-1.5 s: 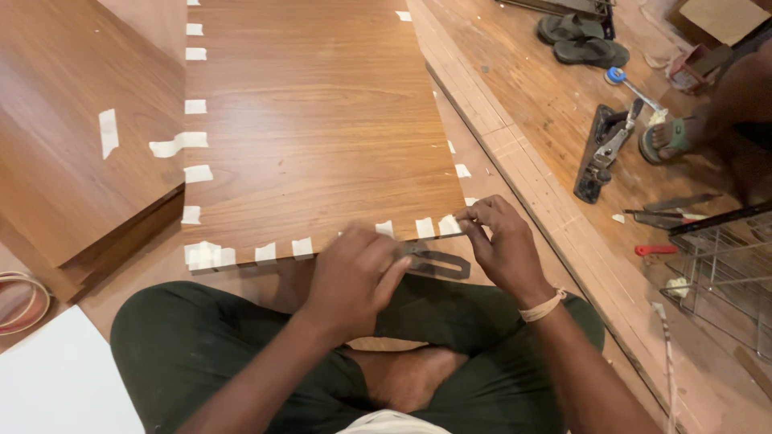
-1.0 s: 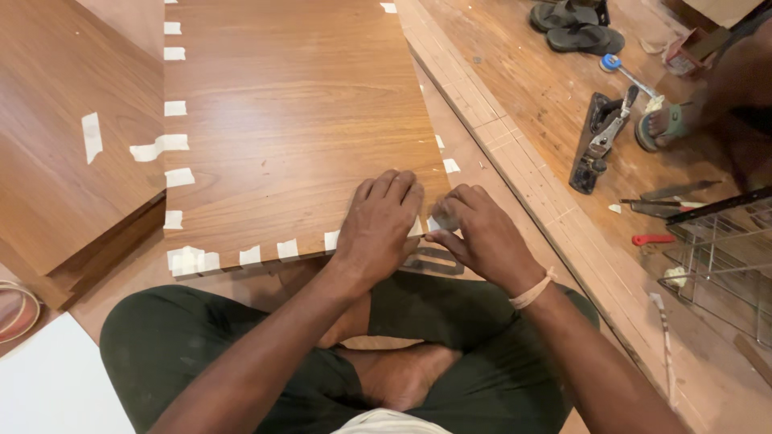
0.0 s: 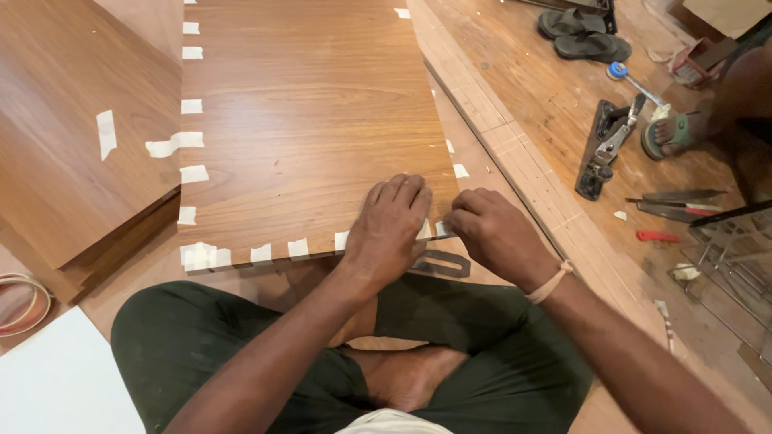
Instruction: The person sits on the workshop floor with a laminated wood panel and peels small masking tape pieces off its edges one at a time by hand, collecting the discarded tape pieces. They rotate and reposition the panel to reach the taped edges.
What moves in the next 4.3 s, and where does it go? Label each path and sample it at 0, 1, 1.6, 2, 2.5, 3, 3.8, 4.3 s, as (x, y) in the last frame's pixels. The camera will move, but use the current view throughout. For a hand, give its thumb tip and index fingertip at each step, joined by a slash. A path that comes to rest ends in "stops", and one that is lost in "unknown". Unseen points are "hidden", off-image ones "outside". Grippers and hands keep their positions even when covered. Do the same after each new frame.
folded masking tape piece: (443, 228) (464, 229) (460, 242) (475, 225) (470, 221) (465, 229) hidden hidden
small masking tape piece: (425, 229) (425, 229) (425, 229) (425, 229) (425, 229) (425, 229) (429, 216) (431, 215)
left hand: (419, 245)/(426, 190) (417, 245)/(429, 193) (416, 250)/(427, 195) (423, 228)/(427, 181) (411, 232)/(424, 184) (426, 236)/(426, 197) (406, 240)/(396, 183) (406, 239)/(401, 189)
right hand: (453, 231)/(451, 225) (455, 233)/(459, 260) (467, 253)/(459, 268) (511, 295)/(493, 297) (471, 220)/(463, 219) (471, 238)/(460, 244) (443, 207)/(441, 198) (435, 223)/(438, 221)

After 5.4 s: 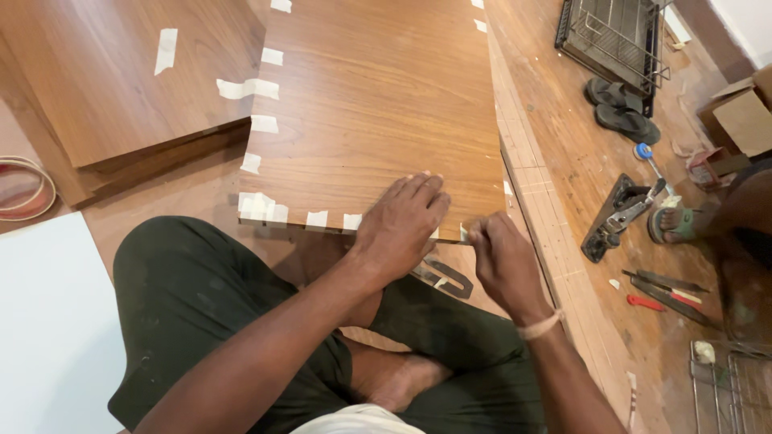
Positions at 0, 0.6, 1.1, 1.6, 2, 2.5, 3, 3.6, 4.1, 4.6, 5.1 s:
small masking tape piece: (464, 233) (472, 247) stops
small masking tape piece: (434, 233) (434, 233) (428, 230) (427, 229) (425, 228) (428, 253) stops
left hand: (430, 240)/(443, 196) (411, 245)/(430, 197) (390, 216)/(415, 180) (391, 215)/(416, 181) (395, 218)/(415, 183) (384, 219)/(414, 181) (387, 219)/(415, 182) (391, 216)/(415, 179) (404, 217)/(429, 180) (406, 227)/(426, 194) (374, 212)/(393, 169)
right hand: (472, 233)/(479, 233) (457, 274)/(462, 268) (438, 227)/(437, 223) (433, 222)/(439, 220) (425, 232)/(430, 226) (437, 280)/(442, 271) (428, 227)/(428, 225) (425, 225)/(432, 221) (427, 294)/(429, 278) (441, 285)/(434, 285) (420, 215)/(421, 211)

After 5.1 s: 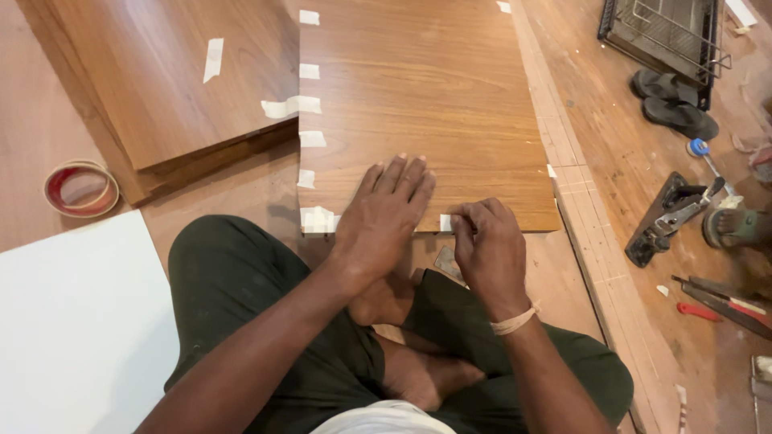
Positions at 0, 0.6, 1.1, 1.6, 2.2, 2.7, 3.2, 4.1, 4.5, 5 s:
small masking tape piece: (446, 223) (448, 224) (446, 223) (448, 225) (447, 230) (446, 231) (443, 228) (443, 237) (440, 244) hidden
left hand: (409, 212)/(429, 170) (407, 217)/(428, 172) (413, 214)/(428, 172) (410, 214)/(428, 172) (408, 212)/(426, 172) (410, 212)/(427, 172) (410, 212)/(429, 171) (409, 213)/(428, 172) (405, 215)/(428, 172) (406, 305)/(417, 283)
right hand: (455, 216)/(456, 212) (453, 221)/(459, 219) (453, 225)/(460, 222) (461, 228)/(467, 225) (462, 268)/(462, 256) (445, 220)/(444, 213) (450, 228)/(450, 223) (447, 236)/(450, 227) (441, 270)/(441, 256) (440, 250)/(445, 243)

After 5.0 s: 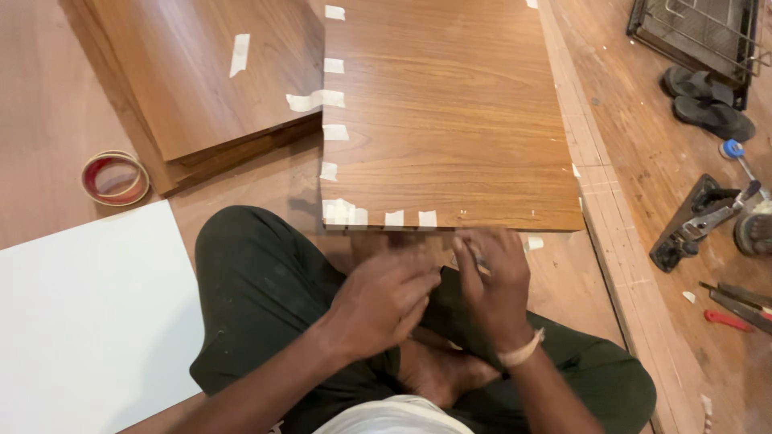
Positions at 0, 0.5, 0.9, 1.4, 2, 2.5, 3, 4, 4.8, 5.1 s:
left hand: (424, 300)/(436, 279) (392, 220)/(405, 238) (396, 220)/(400, 216) (395, 221)/(400, 215) (395, 222)/(400, 213) (395, 221)/(400, 214) (395, 221)/(396, 214) (360, 214)/(370, 212) stops
right hand: (459, 247)/(464, 240) (441, 217)/(442, 211) (442, 223)/(443, 215) (439, 215)/(439, 210) (433, 221)/(435, 212) (438, 228)/(443, 224) (427, 231)/(428, 223) (401, 218)/(402, 211) stops

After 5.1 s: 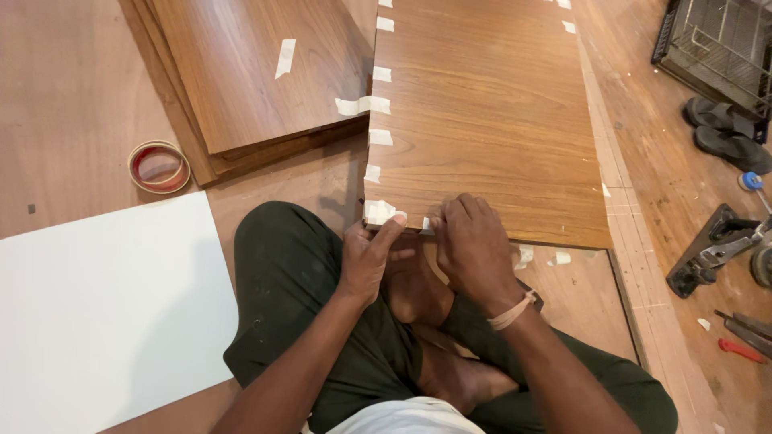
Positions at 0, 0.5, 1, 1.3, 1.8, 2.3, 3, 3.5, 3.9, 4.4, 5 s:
laminated wood panel with taped edges: (482, 115) (482, 114) (482, 101) (475, 108) (504, 128) (511, 131) (527, 128) (522, 126) stops
small masking tape piece: (426, 223) (425, 239) (465, 278) stops
small masking tape piece: (407, 222) (407, 222) (407, 222) (407, 222) (407, 222) (407, 222) (442, 253) (441, 254) (437, 253) (434, 257) (430, 280)
left hand: (398, 217)/(405, 216) (398, 218)/(403, 217) (388, 221)/(361, 188) (381, 175)/(365, 149) (423, 162)/(407, 163) (408, 194)/(387, 158) (406, 270)/(407, 228) (409, 273)/(410, 229) (412, 272)/(412, 229) (415, 268)/(416, 230) (398, 265)/(389, 242)
right hand: (437, 222)/(438, 218) (432, 252)/(435, 236) (545, 203)/(574, 188) (553, 159)/(558, 181) (598, 178)/(588, 199) (593, 191)/(621, 182) (425, 265)/(439, 248) (430, 274)/(443, 242) (439, 263)/(444, 253) (438, 265)/(445, 251) (432, 352)/(421, 325)

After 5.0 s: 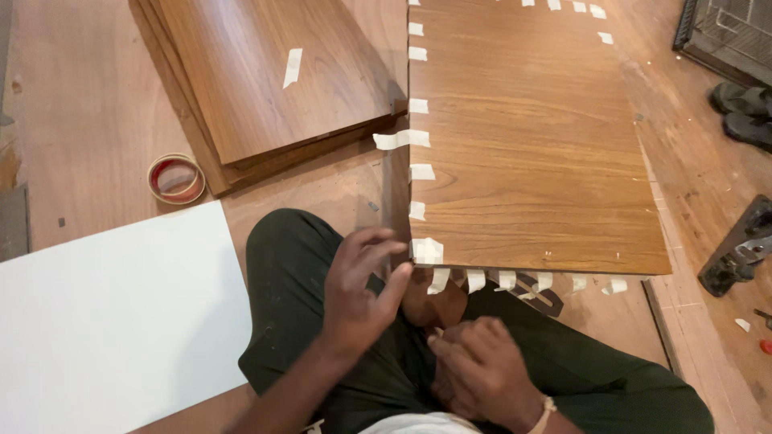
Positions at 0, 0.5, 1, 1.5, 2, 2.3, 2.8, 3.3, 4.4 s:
laminated wood panel with taped edges: (525, 123) (531, 125) (534, 124) (538, 126) (541, 130) (540, 132) (541, 132) (540, 136) (536, 146)
layered masking tape wad: (427, 251) (435, 254) (435, 256) (435, 259) (430, 264) (427, 267) (412, 259) (406, 266) (411, 277)
left hand: (407, 268)/(398, 245) (431, 264)/(438, 246) (426, 268)/(430, 255) (424, 257)/(431, 252) (409, 265)/(408, 255) (400, 277)/(406, 265) (406, 256)/(393, 280) (395, 267)/(391, 292) (395, 274)/(399, 289)
right hand: (446, 356)/(433, 329) (455, 187)/(459, 183) (437, 168)/(447, 169) (434, 165)/(447, 169) (411, 143)/(436, 147) stops

